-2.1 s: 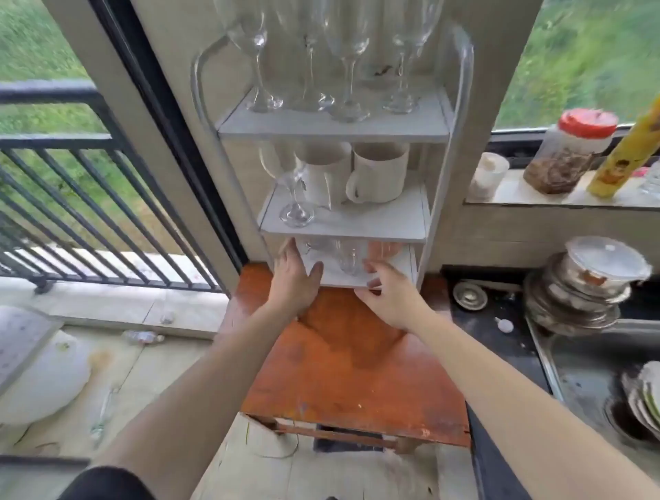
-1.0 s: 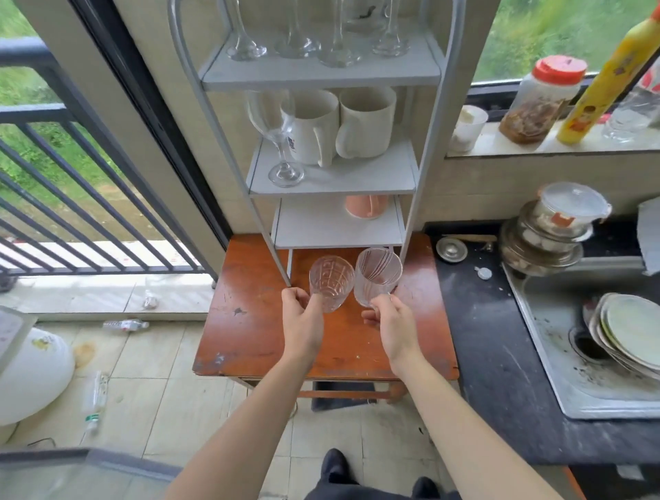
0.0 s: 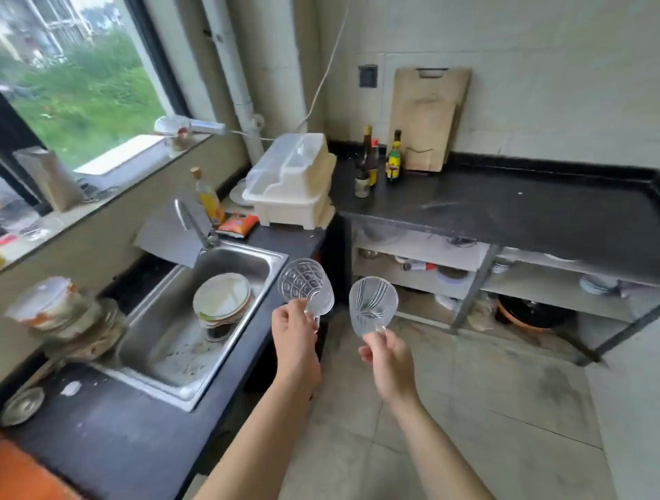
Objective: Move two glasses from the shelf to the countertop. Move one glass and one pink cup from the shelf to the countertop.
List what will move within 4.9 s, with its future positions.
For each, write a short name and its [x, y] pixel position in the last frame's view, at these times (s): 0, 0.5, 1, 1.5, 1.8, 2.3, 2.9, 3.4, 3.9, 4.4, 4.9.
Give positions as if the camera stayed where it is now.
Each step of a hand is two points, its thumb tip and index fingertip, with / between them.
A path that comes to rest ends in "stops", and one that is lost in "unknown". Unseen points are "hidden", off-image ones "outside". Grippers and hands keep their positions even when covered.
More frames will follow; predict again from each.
clear grid-patterned glass mug: [306, 287] [547, 244] outside [650, 151] [637, 154] [625, 167] [630, 166] [628, 172] [628, 172] hidden hidden
clear ribbed glass mug: [372, 305] [646, 280] outside outside outside outside outside outside hidden hidden hidden
left hand: [302, 302]/[305, 307] [547, 253]/[536, 257] outside/[655, 188] [655, 156]/[644, 163] [641, 158]/[631, 156] [625, 167]/[614, 166] [630, 165]/[621, 165] [622, 136]/[604, 136] [566, 101]/[544, 84] [521, 171]/[509, 134] outside
right hand: [366, 337]/[363, 345] [637, 295]/[611, 314] outside outside outside outside/[657, 177] outside/[651, 182] outside [576, 107]/[577, 82] [507, 143]/[498, 95] [332, 416]/[274, 343]

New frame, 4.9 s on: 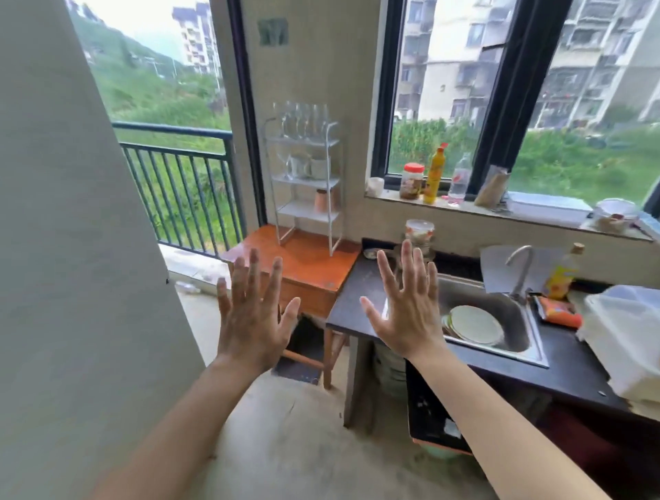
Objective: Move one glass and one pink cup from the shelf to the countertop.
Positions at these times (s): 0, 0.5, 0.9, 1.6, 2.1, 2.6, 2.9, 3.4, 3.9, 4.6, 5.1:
clear stemmed glass: [286, 165] [286, 165] [286, 165] [286, 165] [286, 165] [280, 162] [272, 178] [294, 211] [366, 238] [638, 486] hidden
pink cup: [322, 202] [322, 202] [322, 202] [322, 202] [317, 207] [317, 210] [311, 209] [317, 232] [387, 283] outside hidden
left hand: [294, 301]/[275, 259] [274, 221]/[263, 197] [278, 195]/[269, 178] [291, 184]/[287, 173] [290, 164]/[274, 155] [287, 158]/[271, 151] [278, 170]/[264, 166] [297, 207]/[289, 198] [362, 240]/[366, 222] outside unknown
right hand: [364, 300]/[384, 250] [306, 219]/[318, 193] [303, 202]/[312, 182] [305, 204]/[315, 200] [310, 206]/[315, 200] [304, 205]/[321, 203] [301, 198]/[318, 206] [315, 220]/[324, 230] [380, 272]/[390, 289] outside unknown

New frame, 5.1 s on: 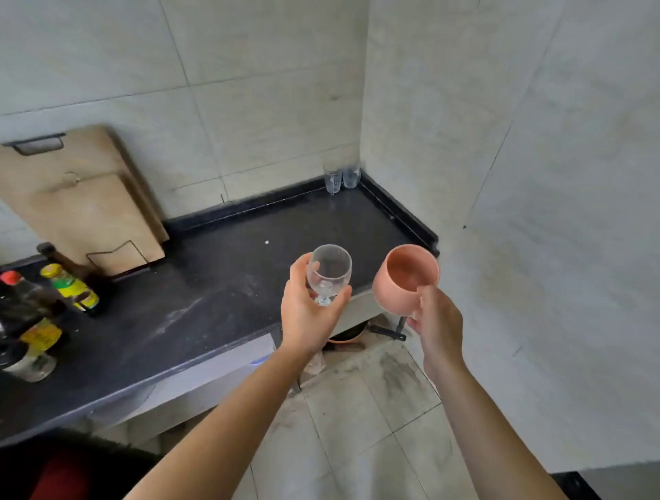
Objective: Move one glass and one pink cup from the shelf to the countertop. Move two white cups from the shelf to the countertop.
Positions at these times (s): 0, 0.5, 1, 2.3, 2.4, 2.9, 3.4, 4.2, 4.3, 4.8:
clear stemmed glass: [328, 274] [356, 192] [350, 182] [344, 186] stops
pink cup: [405, 279] [405, 196] [382, 184] [364, 189] stops
left hand: [348, 289]/[320, 256] [375, 195]/[356, 171] [365, 179]/[349, 163] [352, 177]/[332, 167] [344, 171]/[327, 162] [282, 171]/[256, 159] [84, 499]/outside unknown
right hand: [422, 288]/[413, 287] [418, 196]/[411, 200] [393, 179]/[388, 185] [369, 177]/[380, 181] [371, 167]/[382, 168] [313, 146]/[310, 127] [148, 349]/[82, 295] unknown

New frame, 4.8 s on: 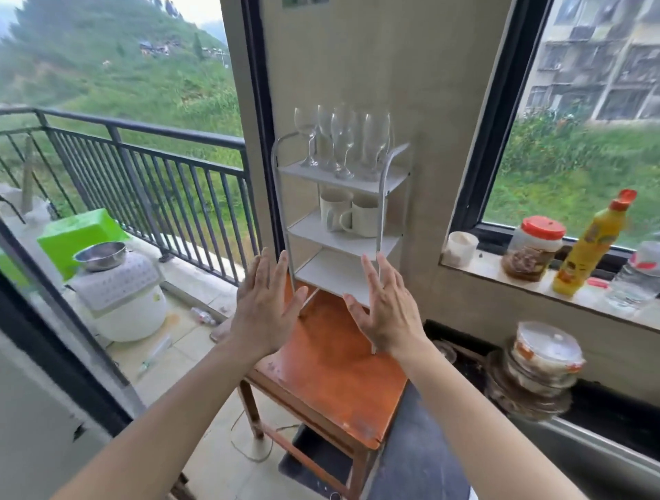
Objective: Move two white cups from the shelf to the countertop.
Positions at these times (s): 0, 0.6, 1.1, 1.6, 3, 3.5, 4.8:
white mug: [366, 216] [366, 216] [361, 216] [352, 218] hidden hidden hidden
left hand: [302, 284]/[282, 250] [334, 225]/[328, 214] [330, 216]/[328, 218] [309, 228]/[313, 237] unknown
right hand: [346, 294]/[367, 253] [346, 234]/[355, 220] [348, 222]/[341, 218] [353, 232]/[342, 249] unknown

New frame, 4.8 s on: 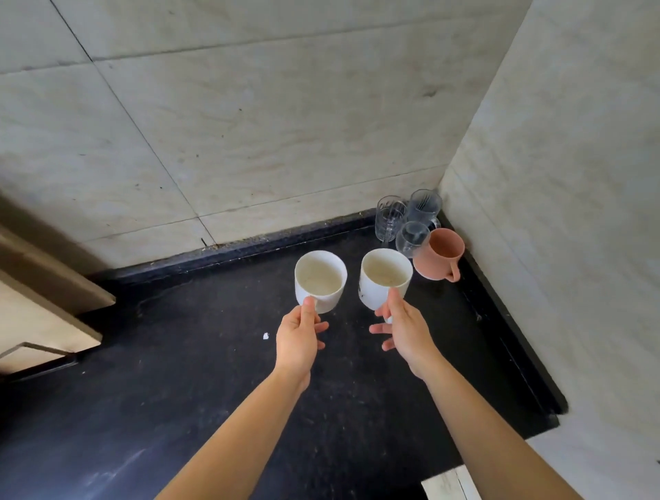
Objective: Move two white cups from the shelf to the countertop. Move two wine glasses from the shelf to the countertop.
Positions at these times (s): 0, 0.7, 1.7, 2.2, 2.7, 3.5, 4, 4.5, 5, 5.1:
white mug: [321, 280] [320, 247] [326, 244] stops
white mug: [385, 278] [360, 239] stops
left hand: [305, 298]/[318, 316] [319, 262]/[332, 275] [169, 311]/[106, 291] unknown
right hand: [391, 289]/[378, 314] [365, 249]/[356, 266] [245, 249]/[244, 196] unknown

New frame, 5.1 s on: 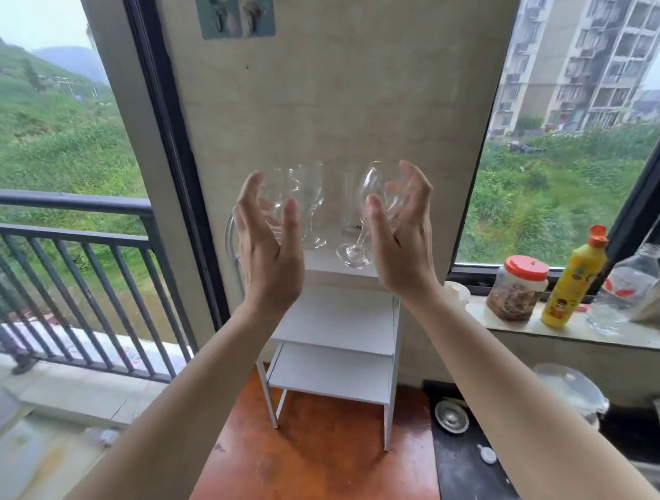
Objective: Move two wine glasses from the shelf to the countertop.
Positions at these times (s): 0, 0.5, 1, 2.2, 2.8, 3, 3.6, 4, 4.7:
slender clear wine glass: [276, 206] [420, 369] hidden hidden hidden hidden hidden hidden hidden
clear wine glass: [377, 204] [545, 425] hidden hidden hidden hidden hidden hidden hidden
left hand: [289, 201]/[262, 176] [440, 366]/[410, 325] unknown
right hand: [375, 197]/[401, 169] [543, 427]/[595, 380] unknown

